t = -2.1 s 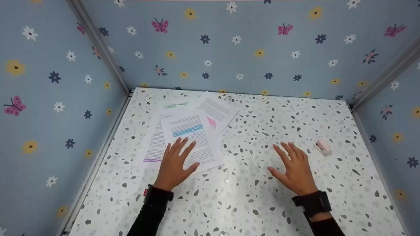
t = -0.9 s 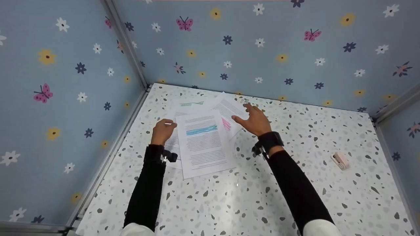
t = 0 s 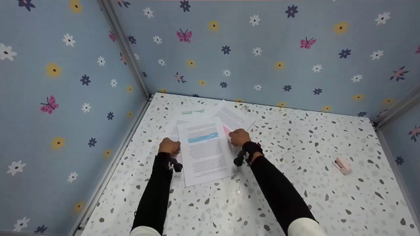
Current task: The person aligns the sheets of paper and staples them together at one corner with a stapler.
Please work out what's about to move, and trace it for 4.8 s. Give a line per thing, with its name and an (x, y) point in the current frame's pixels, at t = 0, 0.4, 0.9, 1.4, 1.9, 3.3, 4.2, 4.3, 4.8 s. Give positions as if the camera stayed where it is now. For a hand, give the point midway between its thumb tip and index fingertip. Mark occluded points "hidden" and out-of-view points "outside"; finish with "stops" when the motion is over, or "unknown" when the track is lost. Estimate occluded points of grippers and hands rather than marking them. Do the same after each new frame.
paper sheet with blue highlight: (205, 150) (206, 152) (206, 151) (206, 146) (213, 136) (265, 150) (278, 169) (277, 169) (277, 173)
left hand: (174, 144) (177, 145) (178, 144) (175, 139) (185, 128) (235, 136) (248, 152) stops
right hand: (225, 132) (223, 135) (220, 138) (221, 136) (232, 127) (288, 144) (299, 164) (298, 165) (297, 167)

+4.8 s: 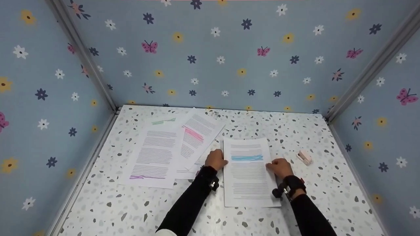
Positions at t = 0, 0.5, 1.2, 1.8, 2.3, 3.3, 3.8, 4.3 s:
left hand: (220, 158) (220, 158) (220, 158) (219, 157) (220, 157) (218, 153) (200, 144) (204, 152)
right hand: (266, 164) (265, 164) (265, 164) (265, 162) (265, 163) (265, 160) (246, 148) (221, 152)

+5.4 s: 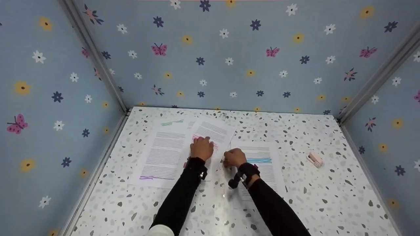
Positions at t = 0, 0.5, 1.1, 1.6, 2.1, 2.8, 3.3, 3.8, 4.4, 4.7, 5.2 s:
paper sheet with pink highlight: (207, 147) (208, 146) (207, 146) (207, 146) (209, 145) (212, 144) (215, 142) (218, 139) (227, 131) (236, 130) (250, 134)
left hand: (206, 139) (189, 128) (188, 129) (190, 129) (190, 129) (193, 128) (193, 126) (194, 123) (202, 116) (208, 115) (220, 118)
right hand: (220, 154) (221, 152) (221, 148) (216, 149) (219, 149) (222, 146) (226, 145) (233, 142) (245, 135) (254, 133) (268, 131)

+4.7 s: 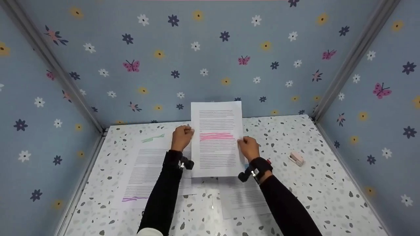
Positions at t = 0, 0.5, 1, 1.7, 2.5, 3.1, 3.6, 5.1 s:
paper sheet with pink highlight: (217, 140) (231, 141) (238, 147) (243, 157) (244, 169) (244, 174) (243, 178) (243, 180)
left hand: (188, 127) (200, 129) (207, 133) (212, 143) (215, 157) (216, 164) (215, 166) (214, 169)
right hand: (235, 140) (249, 137) (256, 141) (260, 152) (264, 164) (264, 167) (263, 170) (260, 171)

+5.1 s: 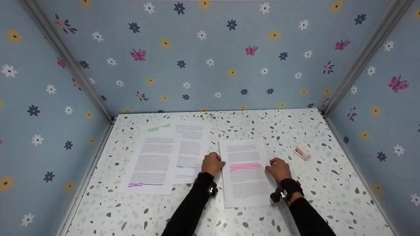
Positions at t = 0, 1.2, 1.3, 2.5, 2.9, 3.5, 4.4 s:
paper sheet with purple highlight: (153, 163) (153, 163) (153, 163) (153, 163) (153, 163) (153, 163) (176, 163)
left hand: (218, 159) (218, 159) (218, 159) (217, 159) (213, 155) (158, 149) (180, 160)
right hand: (264, 163) (264, 163) (264, 163) (263, 163) (263, 161) (262, 155) (242, 152)

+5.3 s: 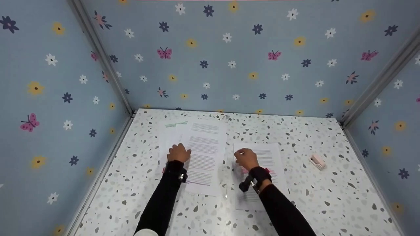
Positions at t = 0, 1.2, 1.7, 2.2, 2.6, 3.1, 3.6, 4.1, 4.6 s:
paper sheet with purple highlight: (200, 161) (202, 161) (203, 162) (202, 164) (203, 162) (207, 154) (218, 147) (236, 145) (253, 148)
left hand: (182, 147) (178, 148) (179, 150) (177, 151) (177, 150) (181, 143) (189, 136) (204, 133) (220, 135)
right hand: (231, 151) (220, 156) (219, 156) (219, 157) (222, 154) (225, 147) (236, 141) (254, 137) (269, 139)

